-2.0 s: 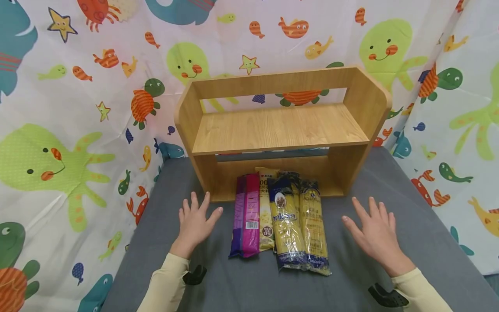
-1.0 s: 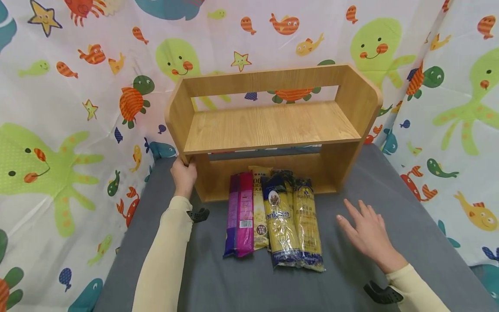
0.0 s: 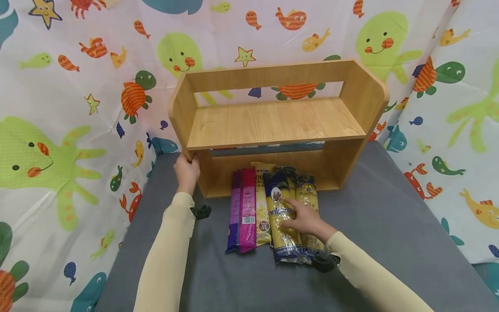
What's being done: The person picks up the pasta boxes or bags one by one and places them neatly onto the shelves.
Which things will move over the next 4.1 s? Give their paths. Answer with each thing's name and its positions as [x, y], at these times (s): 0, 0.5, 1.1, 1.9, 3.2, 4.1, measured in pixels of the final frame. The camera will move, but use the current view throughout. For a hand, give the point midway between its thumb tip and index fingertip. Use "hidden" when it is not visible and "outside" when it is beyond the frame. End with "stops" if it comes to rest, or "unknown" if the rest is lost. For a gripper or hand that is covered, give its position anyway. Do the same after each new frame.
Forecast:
yellow and blue Ankara spaghetti bag: [282, 216] [283, 216] [283, 222] [238, 195] [201, 130] [204, 129]
right hand: [284, 210] [282, 213] [284, 217] [239, 180] [214, 124] [269, 144]

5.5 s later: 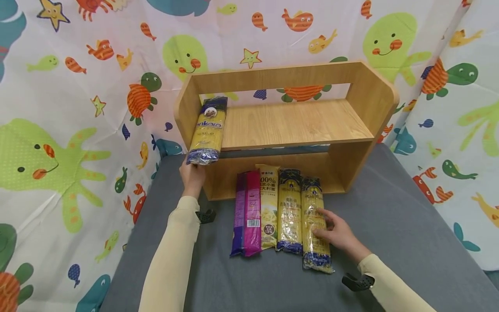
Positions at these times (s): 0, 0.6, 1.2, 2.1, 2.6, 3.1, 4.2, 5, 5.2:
yellow spaghetti bag with clear and blue ends: [314, 224] [314, 225] [316, 234] [333, 241] [319, 210] [292, 206] [235, 129] stops
right hand: [316, 219] [313, 220] [316, 228] [331, 230] [318, 194] [290, 186] [245, 120] [256, 124] [272, 137]

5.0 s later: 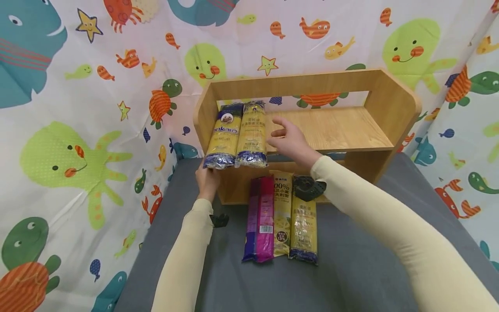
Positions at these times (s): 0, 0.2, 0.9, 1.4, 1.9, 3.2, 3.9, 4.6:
yellow and navy MolePasta spaghetti bag: [304, 221] [304, 221] [304, 221] [304, 221] [303, 218] [312, 232] [338, 250] [383, 242]
right hand: [271, 129] [287, 143] [350, 192] [328, 215] [308, 216] [312, 228] [334, 243] [383, 229]

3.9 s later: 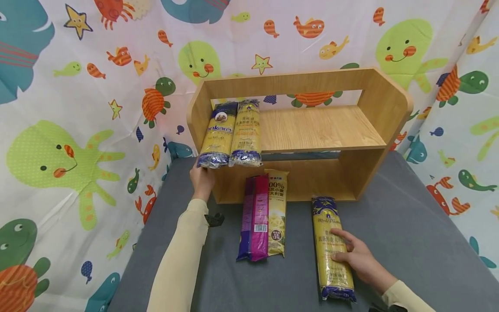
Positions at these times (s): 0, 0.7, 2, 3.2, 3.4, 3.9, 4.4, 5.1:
yellow and navy MolePasta spaghetti bag: [332, 248] [375, 239] [291, 153] [275, 132] stops
right hand: [329, 241] [376, 227] [293, 145] [280, 123] [279, 122] [290, 125] [324, 144] [326, 197]

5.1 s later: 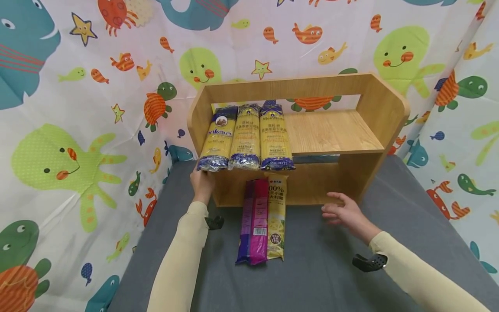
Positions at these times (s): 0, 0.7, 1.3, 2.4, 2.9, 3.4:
pale yellow 100% durum pasta bag: [276, 217] [276, 217] [276, 216] [330, 246] [379, 248] hidden
right hand: [325, 200] [284, 210] [275, 211] [331, 233] [379, 229] unknown

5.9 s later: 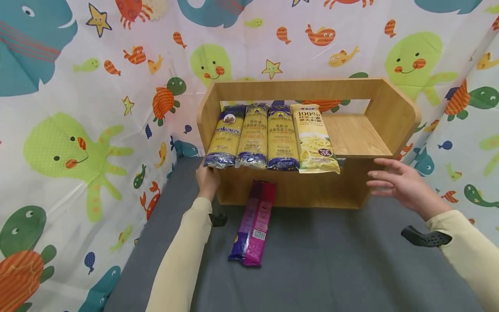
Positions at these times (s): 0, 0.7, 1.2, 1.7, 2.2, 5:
pink and purple pasta bag: [254, 223] [254, 223] [253, 222] [247, 223] [269, 239] [355, 139]
right hand: [370, 166] [278, 213] [257, 214] [251, 216] [272, 229] [364, 127]

